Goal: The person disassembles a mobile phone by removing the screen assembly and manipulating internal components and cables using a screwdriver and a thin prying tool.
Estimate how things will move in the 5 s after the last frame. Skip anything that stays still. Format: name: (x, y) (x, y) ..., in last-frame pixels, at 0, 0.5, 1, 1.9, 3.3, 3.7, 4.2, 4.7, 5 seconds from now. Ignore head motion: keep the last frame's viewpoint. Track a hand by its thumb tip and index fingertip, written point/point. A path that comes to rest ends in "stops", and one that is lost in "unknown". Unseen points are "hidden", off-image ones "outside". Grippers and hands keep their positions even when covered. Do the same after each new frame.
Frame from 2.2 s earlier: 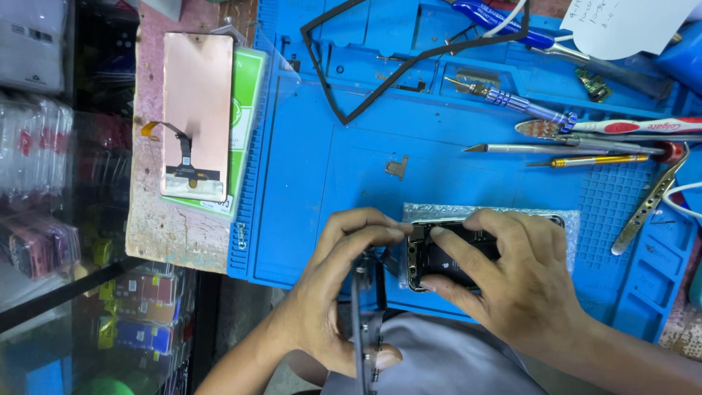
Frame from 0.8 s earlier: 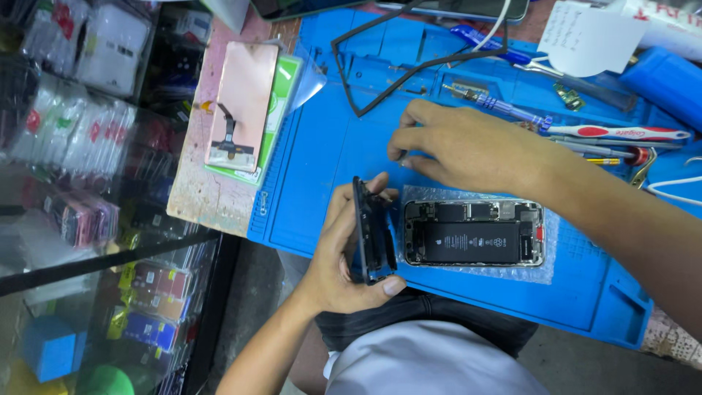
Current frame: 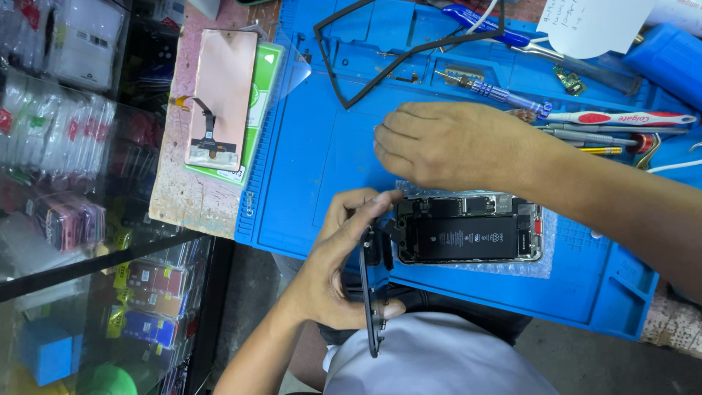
black phone screen assembly: (372, 283) (356, 266) (353, 261) (370, 281) (357, 281) (362, 278) (367, 279) (378, 274) (376, 270)
small metal bracket plate: (394, 148) (394, 148) (416, 171) (456, 211) (465, 210) (424, 210) (415, 206) stops
left hand: (400, 313)/(382, 204) (397, 306)/(371, 192) (396, 300)/(366, 188) (407, 314)/(384, 200) (403, 315)/(373, 202) (405, 314)/(375, 200) (406, 312)/(378, 200) (401, 303)/(385, 201) (403, 300)/(384, 197)
right hand: (411, 159)/(389, 145) (415, 135)/(389, 107) (401, 149)/(374, 131) (487, 232)/(484, 218) (458, 208)/(458, 195) (428, 212)/(427, 198) (447, 237)/(430, 212) (443, 269)/(432, 228) (439, 233)/(436, 208)

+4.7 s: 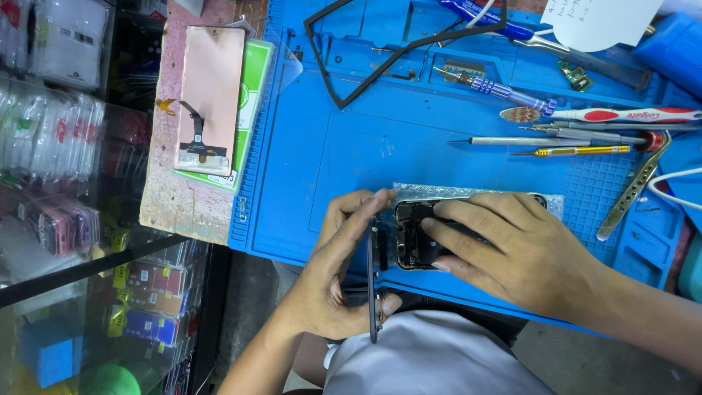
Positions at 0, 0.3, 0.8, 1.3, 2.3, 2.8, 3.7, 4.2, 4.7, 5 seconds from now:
black phone screen assembly: (374, 279) (371, 275) (370, 277) (370, 275) (397, 286) (366, 281) (374, 279) (398, 288) (383, 289) (383, 288)
left hand: (398, 308)/(379, 202) (400, 305)/(378, 198) (404, 307)/(379, 197) (403, 305)/(377, 196) (396, 306)/(403, 208) (393, 297)/(392, 201) (398, 300)/(399, 203) (400, 300)/(410, 209) (400, 300)/(402, 205) (402, 301)/(404, 208)
right hand: (442, 270)/(430, 229) (437, 233)/(433, 208) (435, 236)/(419, 212) (440, 238)/(423, 214) (439, 255)/(423, 212) (438, 255)/(425, 210) (436, 258)/(424, 214) (436, 261)/(424, 216) (436, 260)/(427, 220) (439, 252)/(431, 218)

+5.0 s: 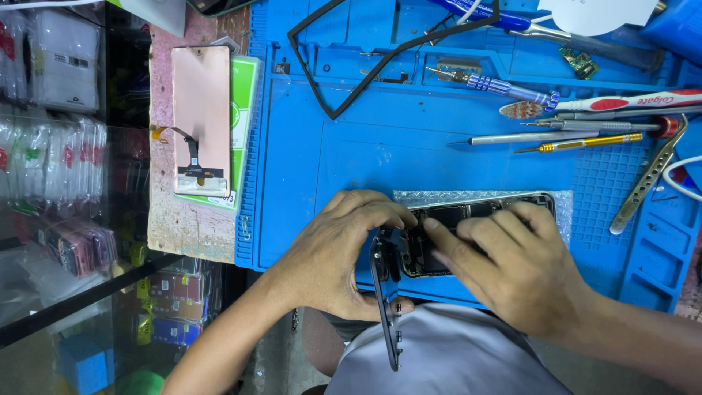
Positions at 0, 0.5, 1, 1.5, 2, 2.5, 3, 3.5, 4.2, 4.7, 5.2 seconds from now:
black phone screen assembly: (385, 302) (390, 296) (386, 294) (391, 295) (394, 298) (392, 298) (394, 296) (403, 303) (393, 307) (391, 308) (390, 289)
right hand: (441, 259)/(430, 224) (439, 238)/(437, 210) (451, 233)/(434, 217) (440, 237)/(423, 220) (452, 249)/(435, 228) (439, 246)/(432, 224) (431, 242)/(431, 224) (440, 259)/(427, 228) (454, 263)/(427, 233) (452, 259)/(429, 232) (613, 158)/(622, 134)

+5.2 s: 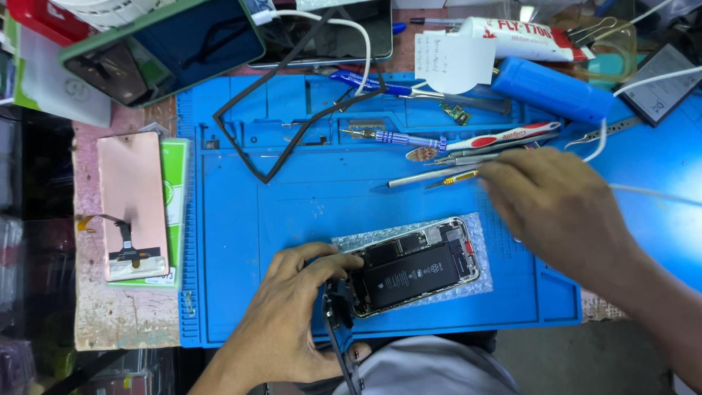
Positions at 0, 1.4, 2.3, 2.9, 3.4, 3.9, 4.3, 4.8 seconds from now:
left hand: (361, 356)/(348, 264) (356, 356)/(340, 269) (346, 361)/(337, 270) (346, 361)/(335, 271) (350, 359)/(335, 269) stops
right hand: (486, 189)/(486, 170) (314, 146)/(311, 137) (313, 140)/(315, 129) (321, 150)/(326, 160) (323, 165)/(327, 175) stops

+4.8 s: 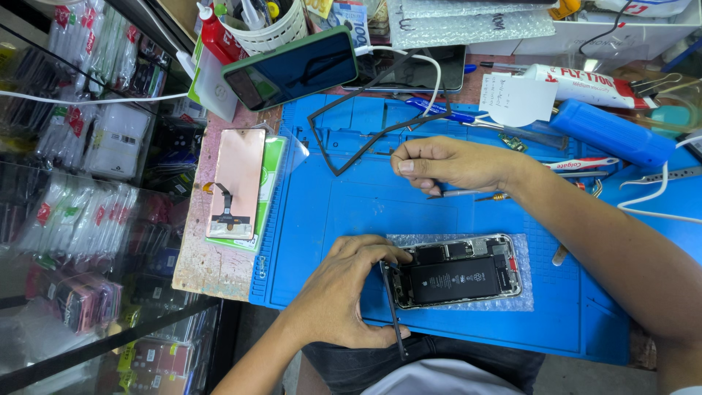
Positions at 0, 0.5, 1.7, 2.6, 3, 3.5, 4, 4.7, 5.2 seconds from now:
gold precision screwdriver: (500, 196) (500, 196) (500, 196) (500, 196) (500, 196) (513, 202) (477, 214) (555, 172) (466, 191)
right hand: (400, 166)/(404, 181) (401, 173)/(400, 185) (400, 211)/(408, 205) (496, 221)/(498, 207) (560, 215)/(541, 193) (530, 221)/(533, 197) (479, 231)/(480, 210) (564, 172)/(581, 158) (453, 201)/(472, 174)

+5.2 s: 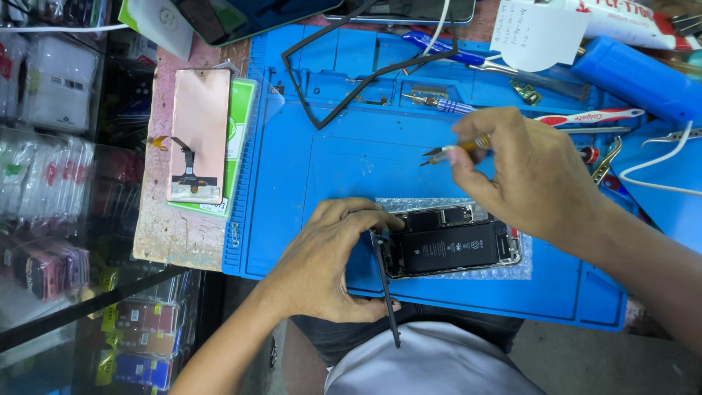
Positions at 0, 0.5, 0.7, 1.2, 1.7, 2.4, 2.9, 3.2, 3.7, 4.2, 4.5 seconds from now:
gold precision screwdriver: (466, 148) (451, 127) (449, 126) (453, 129) (460, 129) (453, 130) (456, 128) (456, 127) (458, 126) (436, 155) (418, 157)
right hand: (449, 159)/(474, 125) (440, 142)/(467, 93) (439, 143)/(462, 94) (438, 143)/(462, 97) (441, 144)/(466, 96) (437, 144)/(461, 97) (440, 141)/(465, 94) (442, 139)/(466, 92) (441, 139)/(467, 92) (436, 175)/(455, 166) (463, 198)/(435, 165)

